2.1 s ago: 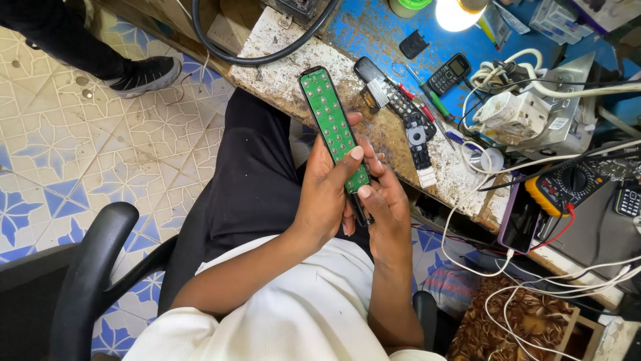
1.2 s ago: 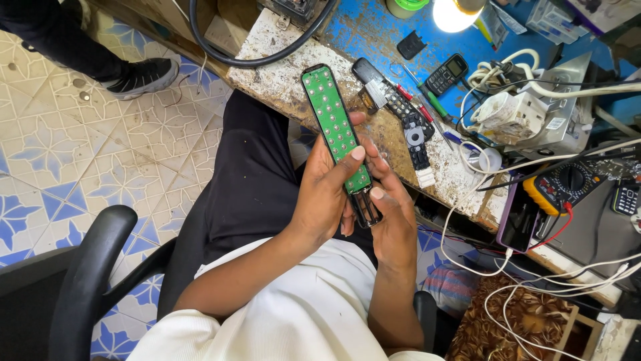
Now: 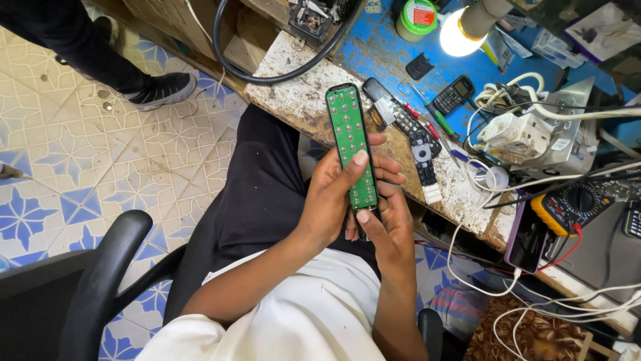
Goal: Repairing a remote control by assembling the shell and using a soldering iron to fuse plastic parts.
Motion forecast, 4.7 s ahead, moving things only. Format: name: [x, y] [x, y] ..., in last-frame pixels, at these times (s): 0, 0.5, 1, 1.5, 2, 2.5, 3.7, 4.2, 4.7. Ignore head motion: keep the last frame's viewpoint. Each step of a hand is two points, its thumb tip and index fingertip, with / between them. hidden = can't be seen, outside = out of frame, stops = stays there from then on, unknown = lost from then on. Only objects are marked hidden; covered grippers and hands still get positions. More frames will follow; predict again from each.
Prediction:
remote back shell with green circuit board: [354, 158] [355, 159] [355, 157] [354, 157] [359, 163] [360, 167] [335, 165] [327, 172] [338, 175]
rubber remote keypad: [425, 162] [425, 162] [425, 162] [425, 162] [425, 162] [425, 162] [425, 162] [428, 153] [433, 152]
left hand: [361, 155]/[381, 136] [364, 154]/[382, 139] [364, 153]/[382, 138] [364, 154]/[380, 138] [371, 164]/[392, 146] [373, 171]/[396, 154] [338, 130]/[361, 109] [315, 136]/[335, 132] [319, 136]/[356, 136]
right hand: [362, 210]/[359, 184] [372, 206]/[360, 179] [385, 204]/[370, 181] [386, 203]/[368, 184] [382, 217]/[379, 181] [380, 222]/[382, 182] [351, 203]/[337, 195] [424, 163]/[444, 153] [429, 154]/[444, 156]

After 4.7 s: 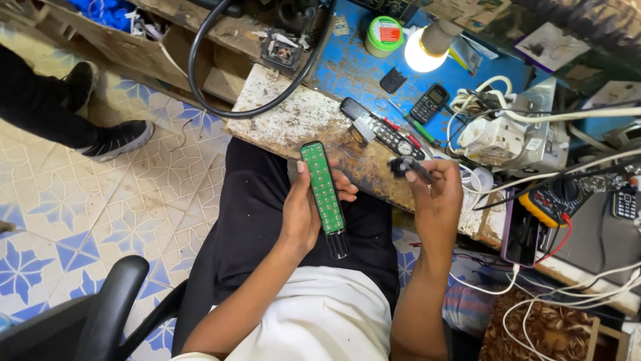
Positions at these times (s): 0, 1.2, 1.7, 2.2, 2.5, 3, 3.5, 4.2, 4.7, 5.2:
remote back shell with green circuit board: [324, 200] [332, 207] [327, 197] [329, 198] [329, 198] [323, 198] [327, 198] [326, 210] [338, 216] [333, 202]
rubber remote keypad: [413, 168] [330, 201] [322, 193] [323, 196] [323, 192] [316, 186] [324, 184] [319, 200] [336, 203] [325, 182]
black remote front shell: [381, 130] [381, 130] [381, 130] [381, 130] [381, 130] [381, 130] [378, 123] [381, 110] [362, 211] [327, 180]
left hand: [302, 165]/[337, 159] [309, 170]/[328, 156] [297, 173]/[335, 155] [300, 181]/[338, 163] [304, 180]/[339, 162] [302, 166]/[319, 154] [309, 165]/[326, 154] [303, 171]/[328, 165] [334, 170]/[340, 160] [309, 166]/[328, 150]
right hand: [409, 170]/[424, 169] [341, 183]/[338, 161] [316, 203]/[335, 175] [320, 198]/[335, 177] [320, 196]/[337, 174] [398, 156]/[413, 136] [387, 147]/[398, 134] [407, 142]/[411, 119] [347, 178]/[328, 158] [327, 221]/[359, 168]

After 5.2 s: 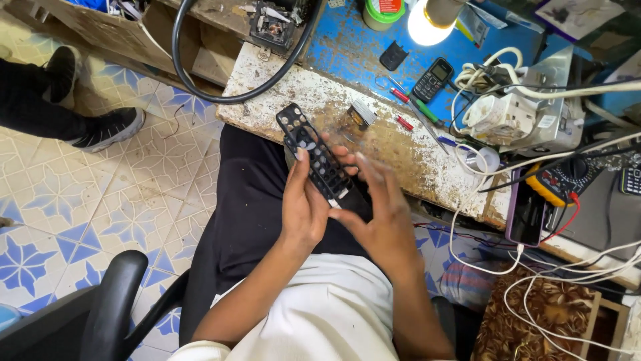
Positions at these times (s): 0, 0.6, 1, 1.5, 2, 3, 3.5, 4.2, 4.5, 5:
remote back shell with green circuit board: [333, 191] [326, 180] [324, 178] [323, 182] [329, 185] [342, 190] [350, 203] [361, 215] [364, 218] [364, 223]
rubber remote keypad: [324, 172] [317, 166] [314, 164] [317, 170] [324, 173] [338, 178] [349, 193] [358, 205] [361, 211] [361, 215]
black remote front shell: [325, 168] [325, 172] [322, 174] [323, 180] [331, 182] [343, 189] [353, 202] [364, 214] [367, 219] [367, 222]
left hand: [306, 153]/[325, 135] [278, 147]/[318, 127] [280, 146]/[313, 129] [296, 147]/[322, 132] [314, 146]/[332, 134] [313, 152]/[359, 137] [335, 166]/[368, 149] [340, 168]/[365, 148] [344, 177]/[369, 158] [348, 179]/[371, 161]
right hand: [327, 211]/[359, 155] [352, 212]/[367, 184] [344, 208]/[359, 182] [356, 208]/[346, 188] [360, 208]/[343, 197] [361, 204]/[346, 212] [367, 196]/[352, 205] [374, 185]/[352, 197] [376, 180]/[355, 198] [375, 188]/[355, 180]

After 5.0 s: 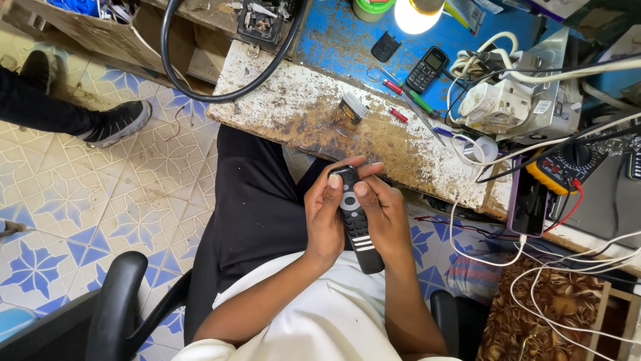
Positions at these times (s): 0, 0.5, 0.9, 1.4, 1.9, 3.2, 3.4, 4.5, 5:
remote back shell with green circuit board: [356, 220] [363, 230] [351, 194] [343, 192] [350, 192] [326, 189] [326, 181] [321, 177] [315, 178]
rubber remote keypad: [353, 212] [368, 220] hidden hidden hidden hidden hidden hidden [307, 164]
black remote front shell: [356, 219] [368, 228] [352, 192] [344, 190] [351, 190] [328, 186] [327, 178] [322, 173] [318, 174]
left hand: [336, 175]/[361, 156] [350, 195]/[373, 184] [339, 169]/[332, 167] [331, 166]/[322, 167] [333, 176]/[335, 167] [282, 167]/[294, 153] [287, 175]/[311, 134] [329, 184]/[321, 169] [323, 178]/[317, 172]
right hand: [367, 183]/[347, 177] [362, 185]/[346, 209] [361, 195]/[347, 186] [338, 200]/[343, 179] [353, 202]/[354, 184] [344, 210]/[344, 186] [347, 204]/[348, 178] [337, 201]/[349, 182] [332, 206]/[345, 183]

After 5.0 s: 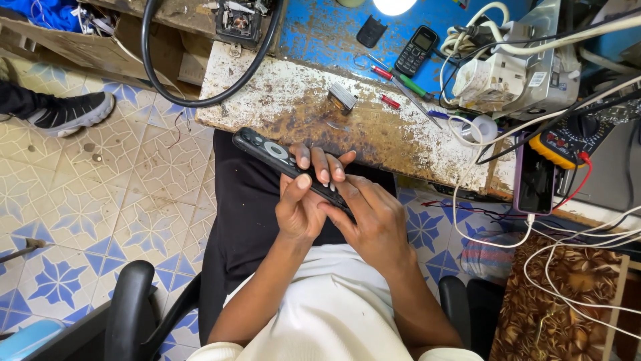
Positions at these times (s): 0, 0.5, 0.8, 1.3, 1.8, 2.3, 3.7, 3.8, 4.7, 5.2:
remote back shell with green circuit board: [301, 175] [295, 174] [293, 178] [292, 179] [307, 166] [325, 170] [320, 166] [315, 165] [306, 192] [306, 191]
rubber remote keypad: [290, 161] [286, 162] [286, 165] [286, 166] hidden hidden [307, 151] [300, 150] [290, 180] [291, 180]
black remote front shell: [302, 170] [297, 169] [295, 173] [295, 173] [309, 162] [327, 168] [321, 162] [316, 160] [306, 186] [306, 185]
left hand: [307, 174]/[302, 169] [302, 181]/[301, 167] [310, 188]/[302, 171] [322, 196]/[306, 166] [329, 178]/[318, 119] [345, 196]/[337, 131] [344, 180]/[331, 131] [338, 177]/[323, 134] [332, 210]/[305, 138] [333, 211]/[312, 147]
right hand: [321, 202]/[332, 178] [342, 207]/[328, 178] [347, 210]/[330, 184] [352, 213]/[333, 185] [357, 198]/[342, 175] [346, 184]/[341, 176] [354, 180]/[347, 167] [352, 190]/[345, 176] [356, 214]/[353, 200] [357, 216]/[358, 205]

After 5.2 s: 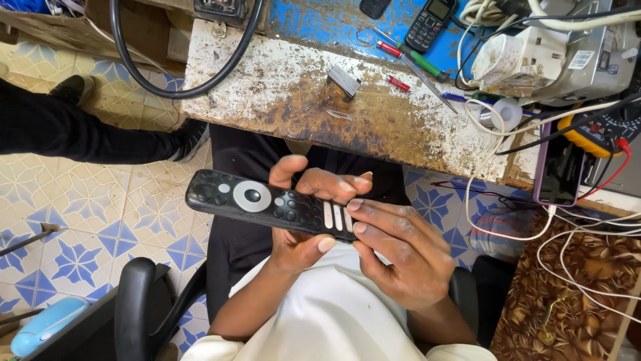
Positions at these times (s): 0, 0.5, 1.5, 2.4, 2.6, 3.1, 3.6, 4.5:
remote back shell with green circuit board: [295, 216] [296, 206] [275, 180] [272, 200] [267, 204] [270, 204] [279, 200] [293, 199]
rubber remote keypad: [277, 204] [276, 189] [252, 166] hidden hidden hidden hidden hidden
black remote front shell: [295, 209] [296, 199] [275, 175] [273, 195] [268, 199] [270, 199] [280, 196] [294, 195]
small metal blade: [339, 114] [339, 114] [333, 118] [343, 216] [342, 222] [342, 229] [344, 233] hidden
left hand: [327, 238]/[301, 163] [334, 220]/[306, 195] [291, 184]/[269, 143] [311, 208]/[284, 179] [311, 212]/[284, 196] [309, 214]/[287, 199] [317, 212]/[297, 199] [327, 214]/[306, 193]
right hand: [354, 242]/[356, 229] [357, 233]/[359, 214] [341, 132]/[339, 121] [351, 233]/[355, 220] [354, 224]/[354, 214] [353, 235]/[345, 223] [357, 235]/[346, 228] [364, 234]/[349, 237]

